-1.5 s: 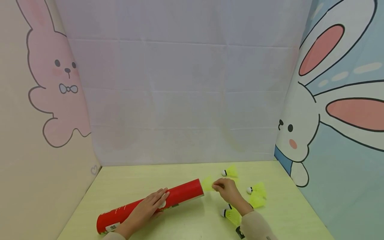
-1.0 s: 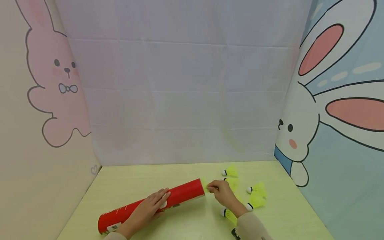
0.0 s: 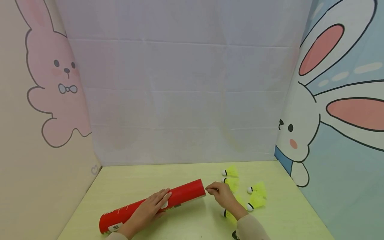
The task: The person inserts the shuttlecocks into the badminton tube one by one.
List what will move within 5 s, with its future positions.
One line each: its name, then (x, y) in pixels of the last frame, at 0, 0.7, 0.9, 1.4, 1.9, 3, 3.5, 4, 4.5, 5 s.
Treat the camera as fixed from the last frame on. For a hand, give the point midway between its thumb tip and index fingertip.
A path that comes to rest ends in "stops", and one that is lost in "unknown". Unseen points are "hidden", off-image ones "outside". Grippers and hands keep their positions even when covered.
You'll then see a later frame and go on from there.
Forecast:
yellow shuttlecock: (240, 201) (240, 201) (240, 201) (238, 205) (233, 202) (217, 185) (210, 184) (208, 185) hidden hidden
right hand: (206, 190) (236, 191) (242, 193) (242, 200) (236, 198) (222, 186) (213, 188) (208, 189) stops

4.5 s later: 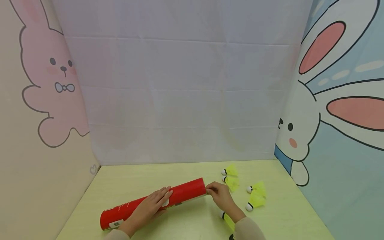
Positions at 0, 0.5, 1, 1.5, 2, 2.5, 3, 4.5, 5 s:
yellow shuttlecock: (232, 182) (232, 182) (232, 182) (232, 182) (229, 181) (228, 182) (225, 182) (206, 187) (204, 187)
right hand: (205, 190) (206, 191) (223, 181) (233, 184) (232, 188) (233, 187) (231, 186) (208, 193) (206, 193)

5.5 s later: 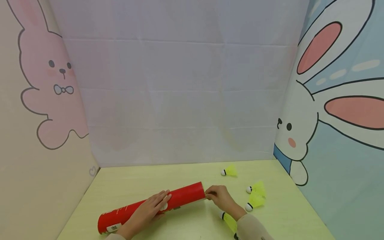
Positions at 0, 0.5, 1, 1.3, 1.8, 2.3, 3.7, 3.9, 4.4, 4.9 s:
yellow shuttlecock: (229, 220) (229, 220) (229, 220) (229, 220) (229, 220) (229, 217) (211, 188) (209, 189) stops
right hand: (204, 196) (204, 197) (212, 196) (225, 199) (241, 215) (234, 212) (217, 191) (213, 192) (209, 193) (206, 193)

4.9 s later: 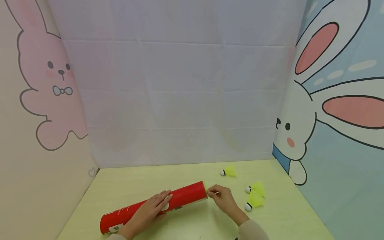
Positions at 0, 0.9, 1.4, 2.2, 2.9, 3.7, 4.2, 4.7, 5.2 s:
yellow shuttlecock: (254, 202) (254, 202) (254, 202) (254, 202) (247, 201) (226, 188) (215, 187) (210, 188) (208, 189)
right hand: (206, 193) (206, 195) (222, 190) (261, 198) (255, 201) (234, 190) (223, 190) (214, 193) (211, 194)

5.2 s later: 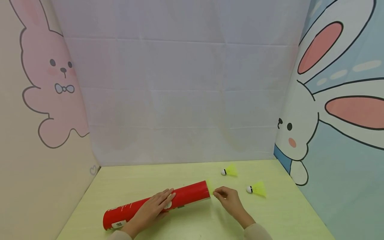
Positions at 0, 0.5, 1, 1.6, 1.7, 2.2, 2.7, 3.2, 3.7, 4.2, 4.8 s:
yellow shuttlecock: (256, 189) (256, 189) (256, 189) (256, 189) (256, 189) (256, 189) (256, 189) (250, 188) (235, 189) (222, 188) (215, 189)
right hand: (212, 193) (209, 195) (210, 198) (239, 188) (246, 186) (265, 187) (262, 192) (256, 192) (240, 191) (228, 191) (214, 194)

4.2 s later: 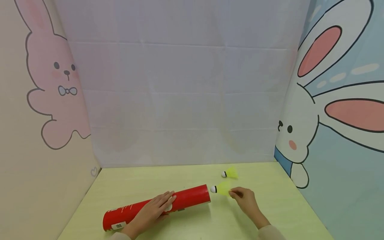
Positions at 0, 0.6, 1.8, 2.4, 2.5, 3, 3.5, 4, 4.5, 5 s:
right hand: (228, 193) (214, 196) (208, 197) (211, 195) (214, 192) (232, 177) (236, 175) (233, 178) (235, 183) (234, 184)

